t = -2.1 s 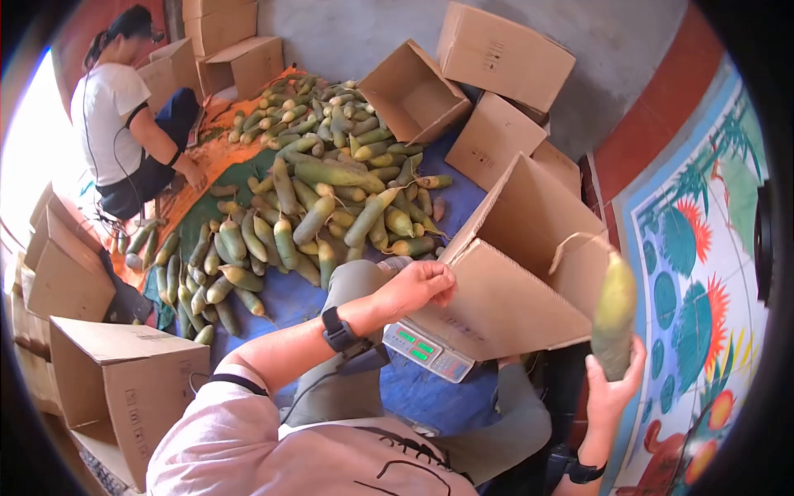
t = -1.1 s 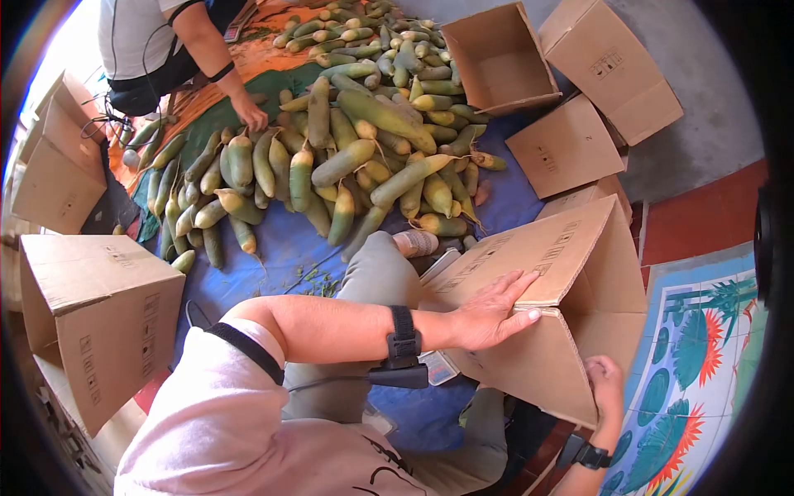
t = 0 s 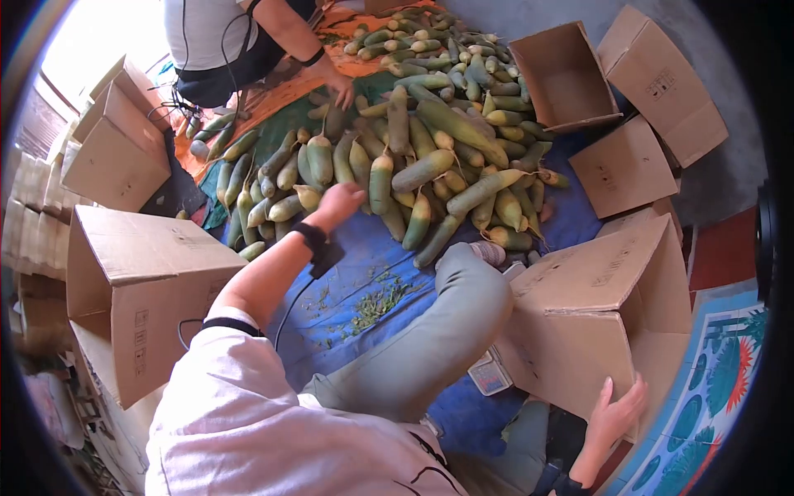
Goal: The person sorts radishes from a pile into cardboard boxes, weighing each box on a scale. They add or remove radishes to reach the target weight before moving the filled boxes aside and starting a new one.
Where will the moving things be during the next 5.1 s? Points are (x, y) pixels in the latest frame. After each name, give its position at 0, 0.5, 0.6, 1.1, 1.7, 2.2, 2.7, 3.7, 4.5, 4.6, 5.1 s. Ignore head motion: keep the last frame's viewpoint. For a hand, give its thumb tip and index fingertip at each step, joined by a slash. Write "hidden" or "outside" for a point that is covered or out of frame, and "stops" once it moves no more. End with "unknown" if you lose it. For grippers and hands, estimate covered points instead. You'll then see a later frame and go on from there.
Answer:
short green radish with pale tip: (311, 200) (320, 204) (320, 205) (334, 239) (375, 258) (386, 254) (385, 255) (496, 293) (671, 402) (664, 395) hidden
left hand: (364, 194)/(361, 194) (306, 198)/(304, 185) (304, 197)/(303, 191) (328, 252)/(324, 252) (351, 285)/(335, 274) (392, 278)/(373, 268) (392, 279)/(383, 283) (463, 312)/(464, 305) (534, 367)/(538, 361) stops
right hand: (613, 383)/(639, 373) (617, 386)/(640, 378) (617, 382)/(641, 376) (617, 382)/(641, 375) (616, 381)/(640, 375) (609, 371)/(640, 369) (610, 374)/(639, 370) (608, 397)/(643, 382) (650, 429)/(672, 422) (655, 416)/(671, 408) (634, 398)/(635, 392)

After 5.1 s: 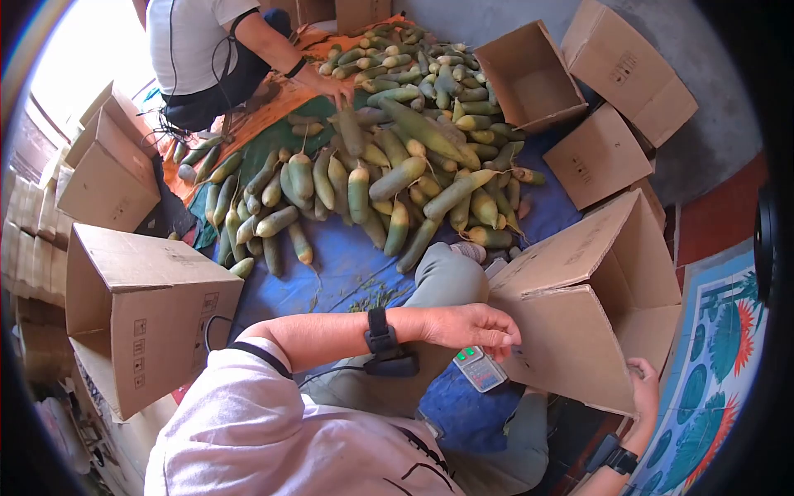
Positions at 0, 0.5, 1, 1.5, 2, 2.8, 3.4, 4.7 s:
thick green radish with white marks: (359, 193) (359, 193) (359, 193) (356, 191) (356, 198) (404, 241) (547, 401) hidden
left hand: (511, 342)/(517, 346) (510, 340)/(519, 345) (409, 213)/(414, 214) (364, 217)/(348, 209) (371, 216)/(361, 221) (383, 261)/(387, 267) (503, 404)/(510, 394) (524, 350)/(551, 299)
right hand: (628, 372)/(629, 366) (643, 357)/(636, 365) (649, 359)/(639, 367) (651, 367)/(641, 374) (651, 365)/(641, 372) (648, 361)/(644, 364) (566, 411)/(602, 390) (640, 368)/(638, 366)

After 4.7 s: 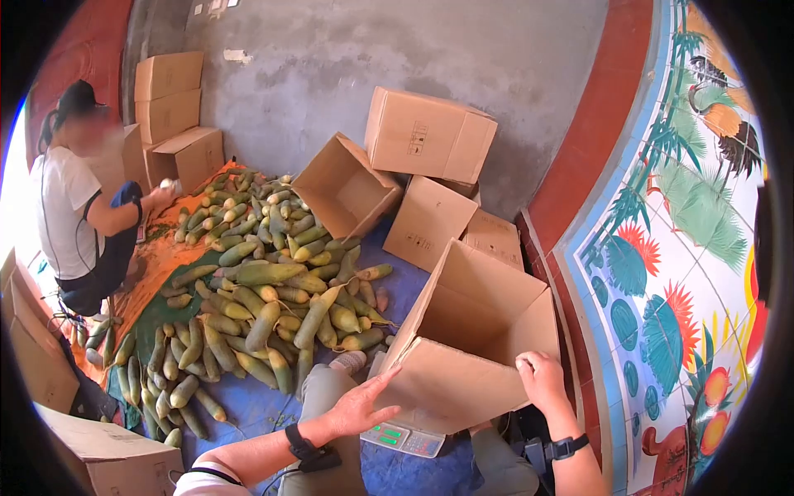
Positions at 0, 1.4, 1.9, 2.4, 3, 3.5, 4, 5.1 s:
thick grey-green radish: (263, 326) (265, 322) (267, 332) (268, 376) (356, 395) (420, 452) (525, 349) hidden
left hand: (399, 411)/(398, 367) (266, 344)/(250, 328) (278, 359)/(262, 353) (265, 385)/(268, 391) (328, 425)/(330, 397) (388, 466)/(396, 439) (398, 402)/(389, 353) (409, 401)/(401, 354)
right hand: (522, 363)/(521, 362) (503, 382)/(521, 366) (504, 383)/(524, 367) (500, 380)/(517, 363) (480, 418)/(502, 379) (446, 473)/(460, 429) (537, 382)/(566, 345) (512, 380)/(517, 366)

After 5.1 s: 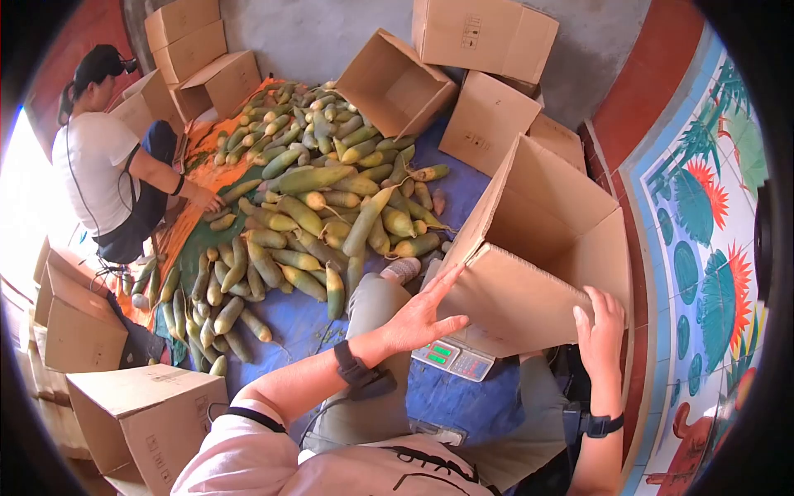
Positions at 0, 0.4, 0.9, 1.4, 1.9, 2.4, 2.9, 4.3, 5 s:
left hand: (466, 324)/(460, 264) (457, 309)/(451, 258) (462, 305)/(461, 260) (460, 303)/(461, 260) (460, 307)/(461, 266) (464, 316)/(457, 269) (421, 328)/(429, 290) (428, 322)/(434, 294) (432, 326)/(437, 306)
right hand: (581, 311)/(588, 295) (603, 376)/(620, 356) (594, 475)/(605, 470) (580, 470)/(589, 466) (563, 455)/(567, 452) (517, 424)/(518, 424) (518, 399)/(509, 403) (580, 343)/(577, 342) (606, 344)/(602, 339)

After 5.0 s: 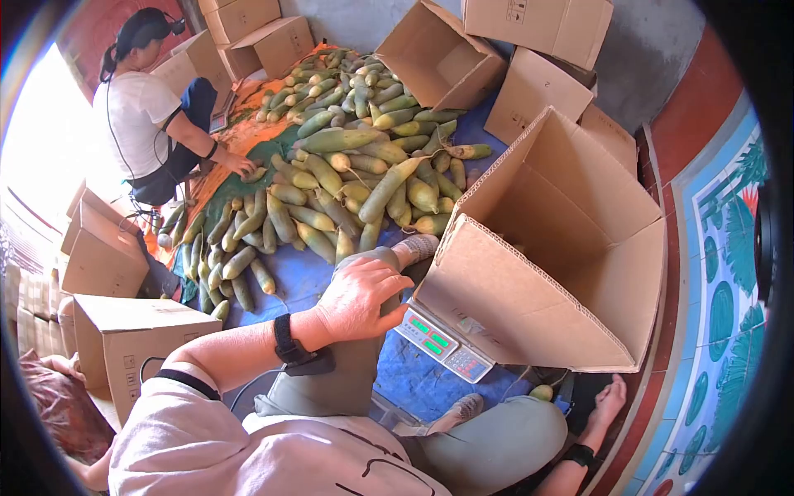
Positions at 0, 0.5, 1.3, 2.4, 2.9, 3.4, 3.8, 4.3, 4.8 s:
left hand: (398, 306)/(408, 285) (405, 312)/(410, 293) (421, 318)/(426, 303) (433, 318)/(439, 303) (431, 300)/(438, 291) (440, 244)/(433, 212) (443, 247)/(440, 222) (428, 235)/(430, 216) (347, 233)/(347, 229)
right hand: (615, 381)/(614, 374) (609, 367)/(629, 342) (575, 355)/(620, 329) (587, 339)/(617, 323) (587, 339)/(616, 323) (589, 338)/(617, 322) (589, 336)/(620, 326) (590, 339)/(620, 326) (590, 333)/(615, 320)

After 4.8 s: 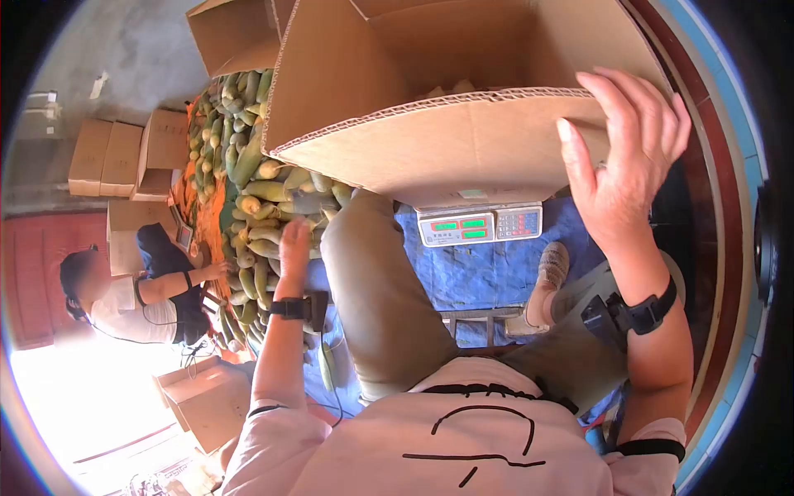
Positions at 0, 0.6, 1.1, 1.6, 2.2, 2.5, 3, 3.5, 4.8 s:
small yellow-green radish: hidden hidden hidden hidden (88, 135) outside (486, 83) hidden hidden
left hand: (304, 223)/(304, 219) (336, 230)/(333, 225) (338, 227)/(333, 222) (327, 238)/(329, 244) (53, 187)/(57, 157) outside (434, 50)/(439, 71) (221, 111)/(245, 106) (342, 256)/(338, 242)
right hand: (569, 121)/(582, 77) (576, 119)/(591, 72) (573, 132)/(598, 79) (564, 124)/(588, 85) (580, 137)/(599, 92) (581, 137)/(602, 94) (581, 130)/(598, 86) (579, 126)/(594, 85) (576, 122)/(591, 76)

